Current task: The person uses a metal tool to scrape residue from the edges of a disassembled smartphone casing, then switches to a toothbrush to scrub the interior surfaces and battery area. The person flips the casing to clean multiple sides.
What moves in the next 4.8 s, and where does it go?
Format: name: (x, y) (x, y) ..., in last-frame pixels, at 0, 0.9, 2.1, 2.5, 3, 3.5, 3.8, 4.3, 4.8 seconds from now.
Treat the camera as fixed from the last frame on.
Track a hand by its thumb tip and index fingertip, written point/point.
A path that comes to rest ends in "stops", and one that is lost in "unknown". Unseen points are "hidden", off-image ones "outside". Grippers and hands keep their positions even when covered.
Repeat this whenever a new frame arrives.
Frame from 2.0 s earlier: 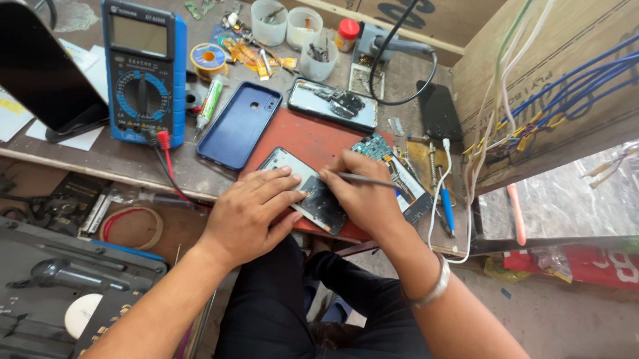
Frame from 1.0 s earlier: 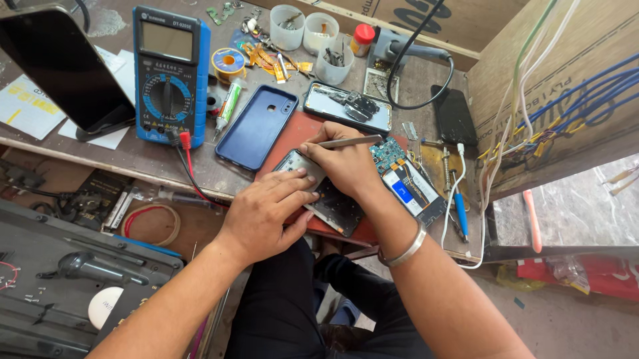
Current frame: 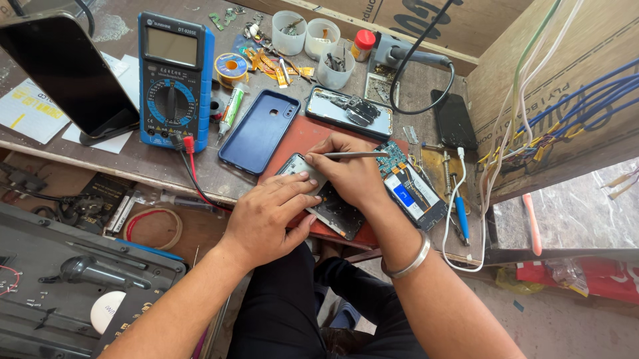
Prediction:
disassembled smartphone casing: (318, 195) (316, 196) (321, 198) (322, 204) (323, 210) (324, 215) (317, 214) (309, 214) (309, 212)
metal tweezers: (346, 156) (343, 156) (323, 165) (317, 178) (310, 190) (342, 168) (358, 165) (332, 191) (330, 188)
left hand: (312, 215)/(314, 201) (312, 216)/(314, 200) (313, 219)/(316, 201) (326, 203)/(330, 187) unknown
right hand: (307, 157)/(311, 158) (306, 153)/(313, 154) (306, 154)/(306, 147) (294, 209)/(294, 196) (298, 187)/(296, 173) (323, 150)/(328, 150) (324, 143)/(315, 154) (300, 182)/(302, 178) (296, 179)/(300, 175)

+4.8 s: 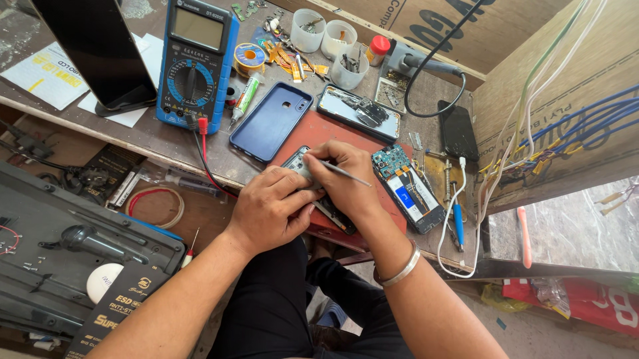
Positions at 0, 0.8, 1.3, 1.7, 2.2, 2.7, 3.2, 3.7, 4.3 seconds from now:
metal tweezers: (339, 171) (339, 163) (327, 168) (348, 153) (335, 155) (343, 157) (331, 173) (330, 175) (341, 163)
right hand: (307, 158)/(311, 155) (301, 159)/(305, 160) (297, 163)/(300, 162) (300, 159)/(302, 161) (292, 170)/(297, 172) (308, 154)/(316, 155) (300, 160)/(310, 162) (300, 160)/(311, 160) (304, 157)/(312, 159)

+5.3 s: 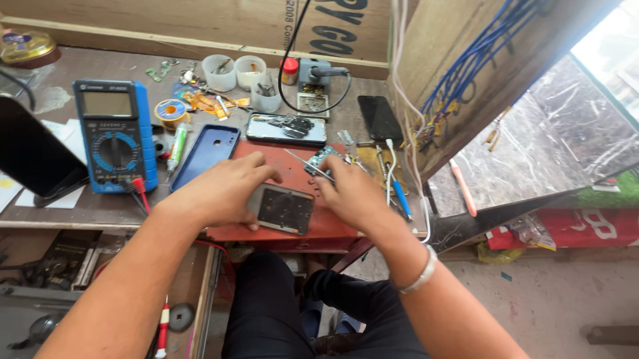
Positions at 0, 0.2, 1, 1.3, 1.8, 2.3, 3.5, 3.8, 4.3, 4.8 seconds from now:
disassembled smartphone casing: (272, 205) (268, 217) (285, 250) (285, 252) (290, 254) (269, 239) (243, 224) (243, 224) (242, 224) (248, 230)
metal tweezers: (312, 167) (296, 176) (288, 186) stops
pink and white toothbrush: (462, 185) (462, 185) (486, 186) (493, 186) (401, 309) (336, 279) (341, 278) (324, 293) (318, 300) (364, 257)
left hand: (252, 227)/(280, 182) (254, 219)/(270, 197) (272, 242)/(297, 229) (237, 232)/(298, 215) (240, 230)/(297, 207) (215, 229)/(269, 196) (189, 245)/(230, 184) (189, 242)/(231, 182) (189, 237)/(230, 182) (194, 231)/(237, 186)
right hand: (318, 181)/(325, 172) (301, 190)/(306, 170) (463, 198)/(475, 183) (484, 204)/(507, 188) (431, 321)/(407, 304) (360, 306)/(347, 286) (350, 314)/(347, 302) (359, 322)/(350, 311) (349, 318)/(347, 312) (372, 295)/(370, 280)

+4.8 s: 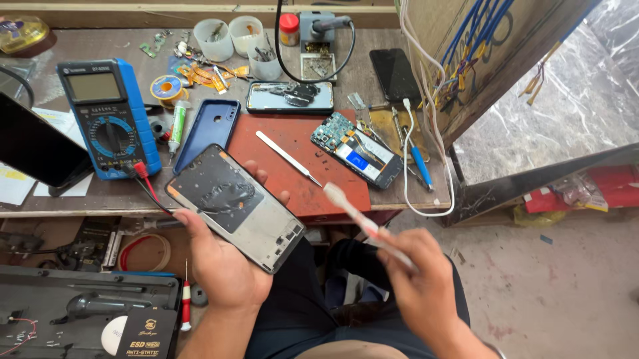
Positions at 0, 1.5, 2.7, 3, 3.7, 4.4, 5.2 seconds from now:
disassembled smartphone casing: (236, 207) (269, 225) (298, 232) (300, 234) (276, 217) (278, 220) (246, 176)
pink and white toothbrush: (369, 226) (342, 206) (311, 226) (315, 225) (286, 252) (280, 242) (316, 260)
left hand: (172, 213)/(221, 162) (214, 216)/(261, 177) (256, 230)/(291, 195) (251, 225)/(298, 192) (226, 220)/(238, 169) (219, 206)/(238, 159) (177, 170)/(194, 116)
right hand: (379, 265)/(375, 250) (364, 237)/(359, 214) (330, 268)/(327, 257) (345, 265)/(333, 241) (320, 297)/(315, 273) (311, 288)/(306, 267) (358, 276)/(347, 269)

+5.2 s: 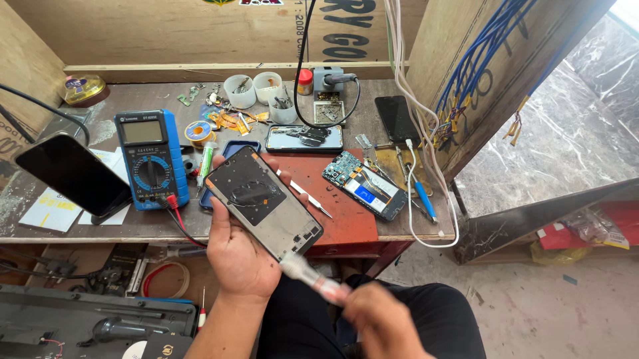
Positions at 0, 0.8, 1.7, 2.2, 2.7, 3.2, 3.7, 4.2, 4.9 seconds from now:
disassembled smartphone casing: (264, 204) (271, 217) (370, 346) (337, 287) (303, 240) (301, 247) (283, 234) (273, 226) (271, 224)
pink and white toothbrush: (326, 287) (350, 263) (381, 304) (405, 271) (345, 249) (343, 285) (345, 299) (369, 303) (340, 301)
left hand: (208, 198)/(224, 155) (228, 207)/(252, 173) (355, 305)/(338, 274) (292, 238)/(274, 216) (282, 237)/(295, 218) (290, 252)/(293, 216) (274, 242)/(269, 206) (268, 238)/(253, 202) (272, 245)/(250, 208)
right hand: (366, 305)/(355, 297) (367, 285)/(362, 267) (409, 345)/(394, 322) (372, 314)/(380, 289) (351, 297)/(334, 277) (372, 310)/(363, 279) (368, 332)/(347, 306) (385, 326)/(363, 309) (366, 328)/(348, 309)

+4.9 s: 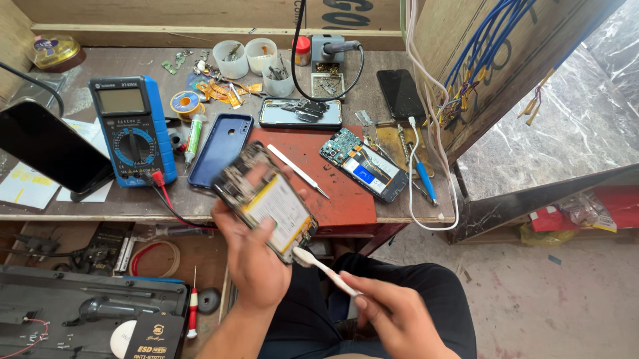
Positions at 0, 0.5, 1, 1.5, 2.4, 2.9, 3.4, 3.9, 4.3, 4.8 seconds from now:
disassembled smartphone casing: (266, 201) (277, 203) (275, 202) (274, 205) (269, 194) (295, 212) (327, 216) (302, 233) (307, 231) (309, 233)
pink and white toothbrush: (337, 280) (340, 256) (317, 279) (331, 260) (370, 248) (392, 209) (366, 213) (353, 214) (315, 228) (319, 216)
left hand: (267, 224)/(243, 184) (259, 201)/(277, 171) (257, 199)/(276, 172) (256, 205)/(275, 175) (259, 210)/(248, 160) (280, 219)/(286, 175) (311, 226)/(283, 186) (262, 216)/(318, 199) (274, 228)/(308, 198) (266, 217)/(318, 194)
right hand: (363, 306)/(345, 288) (353, 281)/(344, 260) (341, 294)/(324, 273) (357, 272)/(348, 253) (382, 261)/(378, 239) (400, 232)/(388, 214) (337, 246)/(338, 226) (372, 247)/(366, 216) (341, 259)/(327, 225) (349, 252)/(337, 223)

